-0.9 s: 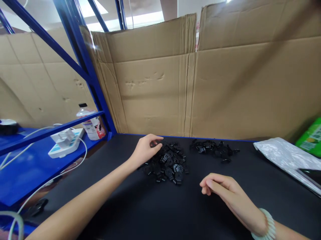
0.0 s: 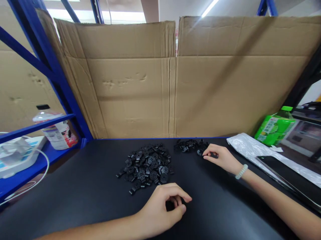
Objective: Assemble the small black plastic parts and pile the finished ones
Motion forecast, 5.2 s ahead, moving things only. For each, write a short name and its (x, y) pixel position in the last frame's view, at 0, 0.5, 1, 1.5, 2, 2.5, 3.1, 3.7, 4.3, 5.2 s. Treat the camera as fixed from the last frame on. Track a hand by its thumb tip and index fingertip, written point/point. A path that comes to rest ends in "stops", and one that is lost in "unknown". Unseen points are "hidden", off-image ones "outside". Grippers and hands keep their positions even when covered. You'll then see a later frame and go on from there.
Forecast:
small black plastic part: (201, 153) (180, 186) (182, 190) (181, 189) hidden hidden hidden hidden hidden hidden
small black plastic part: hidden hidden hidden hidden hidden (202, 147) (185, 185) (182, 191) (182, 191) hidden
left hand: (185, 209)/(194, 204) (184, 194)/(181, 181) (181, 191)/(182, 183) (181, 192)/(182, 182) (184, 207)/(188, 202) (186, 206)/(189, 205) (187, 206)/(182, 176) (183, 189)/(181, 183) (181, 189)/(181, 195) (183, 207)/(188, 201)
right hand: (204, 156)/(204, 158) (185, 186)/(187, 189) (183, 188)/(183, 188) (184, 185)/(185, 187) (182, 160)/(180, 159) (203, 147)/(203, 148) (185, 180)/(182, 181) (182, 185)/(181, 187) (182, 186)/(181, 190) (190, 146)/(186, 147)

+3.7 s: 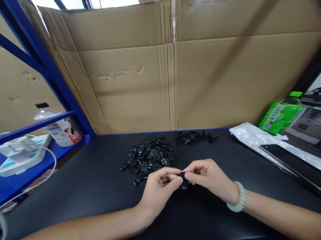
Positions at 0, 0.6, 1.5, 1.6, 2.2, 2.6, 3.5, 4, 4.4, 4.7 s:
small black plastic part: (213, 139) (213, 139) hidden hidden (213, 138) (193, 156) (183, 178) (182, 183) (159, 160) (144, 150)
left hand: (184, 179)/(183, 173) (183, 178)/(183, 184) (185, 195)/(190, 190) (185, 194)/(190, 190) (187, 194)/(192, 193) (184, 180)/(183, 171) (183, 178)/(181, 173) (183, 179)/(182, 178) (162, 150)/(162, 149) (147, 143)/(149, 142)
right hand: (184, 175)/(183, 177) (184, 176)/(182, 179) (191, 137)/(187, 139) (209, 129)/(204, 131) (218, 136)/(218, 137) (195, 152)/(197, 154) (183, 175)/(182, 178) (184, 178)/(183, 182) (188, 169)/(180, 164) (192, 156)/(187, 161)

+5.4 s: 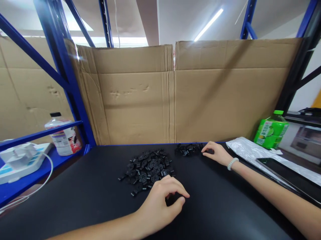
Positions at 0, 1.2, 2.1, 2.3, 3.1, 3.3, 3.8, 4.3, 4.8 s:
small black plastic part: (202, 152) (181, 180) (183, 190) (183, 190) (180, 186) (153, 157) hidden hidden hidden
small black plastic part: hidden (183, 168) (183, 168) (183, 168) (183, 168) (183, 168) (184, 170) (183, 185) (183, 188)
left hand: (181, 198)/(191, 199) (181, 185)/(180, 176) (183, 188)/(182, 185) (183, 187)/(183, 185) (179, 181)/(179, 181) (156, 152)/(158, 153) (175, 182)/(183, 176) (186, 190)/(182, 182) (183, 187)/(182, 181)
right hand: (204, 152)/(204, 152) (182, 179)/(182, 187) (181, 191)/(183, 191) (181, 189)/(183, 190) (183, 185)/(180, 186) (189, 169)/(185, 168) (187, 174)/(187, 170) (184, 185)/(181, 182) (184, 185)/(185, 191)

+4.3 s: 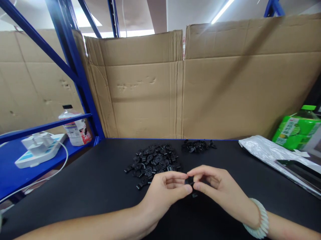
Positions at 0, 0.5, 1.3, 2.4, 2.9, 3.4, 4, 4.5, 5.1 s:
small black plastic part: (191, 183) (191, 186) (156, 152) hidden hidden hidden hidden hidden hidden
small black plastic part: hidden hidden hidden (211, 144) (192, 171) (189, 182) (190, 184) (155, 149) hidden
left hand: (193, 189)/(189, 179) (190, 186)/(189, 179) (157, 145)/(159, 146) (194, 206)/(205, 199) (193, 186)/(189, 173) (189, 181)/(189, 183) (189, 184)/(191, 187) (157, 144)/(159, 143) (193, 206)/(203, 196)
right hand: (192, 184)/(188, 180) (191, 184)/(192, 189) (195, 169)/(190, 174) (215, 143)/(210, 142) (197, 169)/(196, 171) (191, 180)/(194, 177) (191, 183)/(190, 182) (201, 166)/(215, 192) (209, 156)/(203, 155)

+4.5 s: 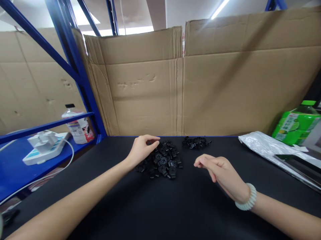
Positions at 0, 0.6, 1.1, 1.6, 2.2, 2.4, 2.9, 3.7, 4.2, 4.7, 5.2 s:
small black plastic part: hidden hidden (203, 146) (207, 155) (203, 154) (204, 154) (190, 178) (191, 180) (158, 147) hidden hidden
left hand: (158, 141)/(160, 139) (193, 197)/(202, 188) (194, 197)/(202, 190) (194, 195)/(202, 190) (194, 195)/(202, 190) (195, 192)/(200, 186) (190, 172)/(189, 179) (189, 176)/(189, 184) (159, 142)/(160, 144) (190, 189)/(198, 184) (192, 194)/(200, 192)
right hand: (200, 160)/(214, 184) (209, 152)/(203, 151) (208, 147)/(204, 147) (212, 146)/(207, 143) (205, 156)/(199, 149) (205, 154)/(204, 154) (199, 182)/(195, 188) (189, 177)/(194, 180) (194, 163)/(190, 166) (211, 143)/(209, 142) (203, 149)/(200, 145)

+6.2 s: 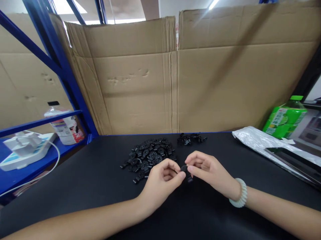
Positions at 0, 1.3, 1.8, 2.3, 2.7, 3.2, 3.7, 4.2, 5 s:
small black plastic part: (186, 173) (186, 177) (150, 144) hidden hidden hidden hidden hidden hidden
small black plastic part: hidden (204, 139) (204, 139) (204, 139) (205, 139) (186, 169) (186, 178) (186, 178) (150, 146)
left hand: (186, 174)/(181, 173) (185, 175)/(184, 179) (151, 141)/(153, 141) (189, 196)/(199, 190) (188, 192)/(197, 189) (189, 178)/(187, 172) (185, 171)/(187, 179) (183, 172)/(186, 182) (151, 141)/(154, 141)
right hand: (187, 168)/(186, 165) (187, 173)/(187, 174) (193, 162)/(193, 174) (214, 138)/(209, 135) (208, 139)/(206, 139) (190, 169)/(187, 165) (185, 171)/(184, 173) (185, 174)/(186, 176) (194, 152)/(190, 155)

